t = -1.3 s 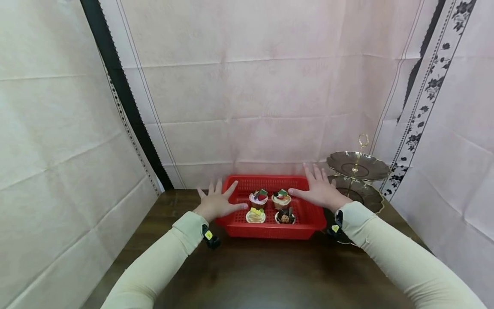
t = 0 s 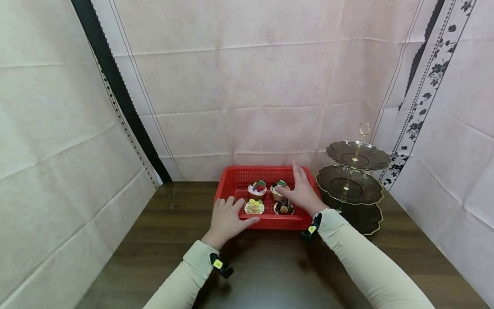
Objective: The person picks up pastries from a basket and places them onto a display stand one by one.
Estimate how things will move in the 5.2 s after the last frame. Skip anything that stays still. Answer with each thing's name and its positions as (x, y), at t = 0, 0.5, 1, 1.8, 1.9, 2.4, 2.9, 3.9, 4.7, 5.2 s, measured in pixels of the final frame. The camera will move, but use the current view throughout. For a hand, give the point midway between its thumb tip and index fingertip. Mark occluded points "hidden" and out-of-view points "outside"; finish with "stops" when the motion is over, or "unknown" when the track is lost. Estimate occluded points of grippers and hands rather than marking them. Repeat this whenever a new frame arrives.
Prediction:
white-frosted fruit cupcake: (279, 190) (279, 190) (279, 190) (278, 188) (278, 188) (283, 185) (286, 180) (290, 169) (347, 154) (365, 151)
right hand: (283, 173) (282, 171) (281, 179) (277, 191) (277, 191) (282, 187) (285, 177) (285, 166) (342, 152) (361, 151)

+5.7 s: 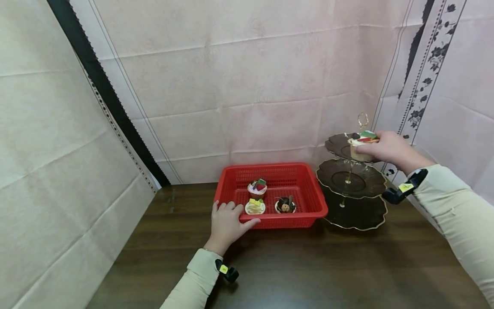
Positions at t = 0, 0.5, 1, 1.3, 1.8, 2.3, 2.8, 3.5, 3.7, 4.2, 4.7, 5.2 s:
pink-frosted strawberry cupcake: (257, 189) (257, 189) (257, 189) (257, 189) (257, 189) (257, 189) (257, 189) (255, 189) (255, 189) (255, 190) (262, 182) (262, 180)
right hand: (360, 146) (360, 137) (366, 131) (362, 124) (316, 140) (277, 155) (265, 167) (255, 184) (254, 189) (254, 192) (259, 184) (259, 180)

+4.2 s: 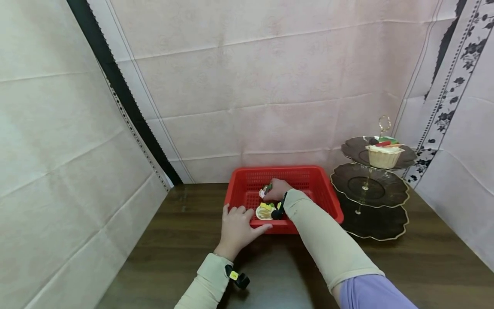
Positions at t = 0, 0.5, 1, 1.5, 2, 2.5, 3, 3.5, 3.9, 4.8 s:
pink-frosted strawberry cupcake: (266, 192) (273, 185) (274, 182) (283, 175) (314, 178) (353, 187) (383, 186) (386, 185) (383, 185) (382, 187)
right hand: (265, 194) (270, 185) (271, 182) (278, 172) (308, 175) (348, 182) (378, 180) (381, 181) (377, 180) (394, 174)

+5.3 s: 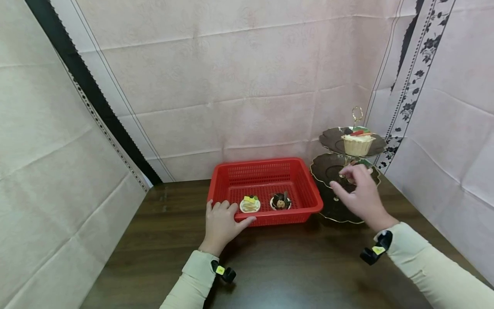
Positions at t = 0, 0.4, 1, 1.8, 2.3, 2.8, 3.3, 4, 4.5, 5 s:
chocolate-topped cake in pink cup: (280, 202) (280, 202) (280, 202) (278, 201) (282, 191) (296, 179) (320, 174) (334, 173) (339, 174) (339, 174)
right hand: (335, 179) (292, 186) (278, 194) (275, 203) (279, 193) (296, 177) (320, 170) (334, 171) (339, 170) (337, 168)

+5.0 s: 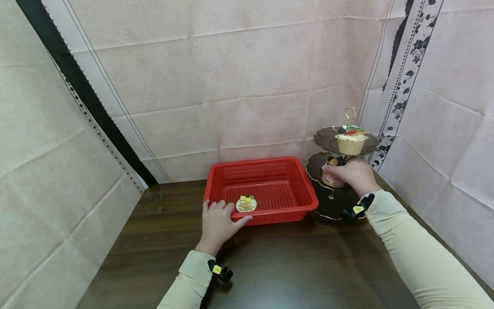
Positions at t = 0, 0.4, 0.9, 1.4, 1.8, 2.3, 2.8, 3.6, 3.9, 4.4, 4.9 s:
yellow-topped cream cake: (246, 203) (246, 203) (246, 203) (246, 203) (246, 203) (246, 203) (245, 204) (249, 195) (259, 187) (292, 185) (330, 195)
right hand: (332, 167) (333, 164) (338, 171) (311, 181) (276, 186) (252, 196) (243, 204) (247, 195) (257, 190) (289, 188) (324, 197)

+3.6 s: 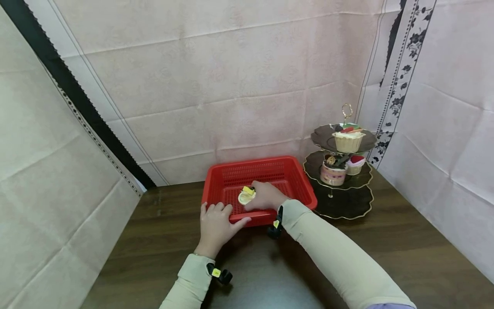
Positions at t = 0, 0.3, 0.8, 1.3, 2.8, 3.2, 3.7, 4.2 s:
yellow-topped cream cake: (247, 197) (257, 188) (289, 185) (328, 194) (340, 198) (338, 197) stops
right hand: (245, 196) (255, 191) (287, 189) (323, 197) (335, 201) stops

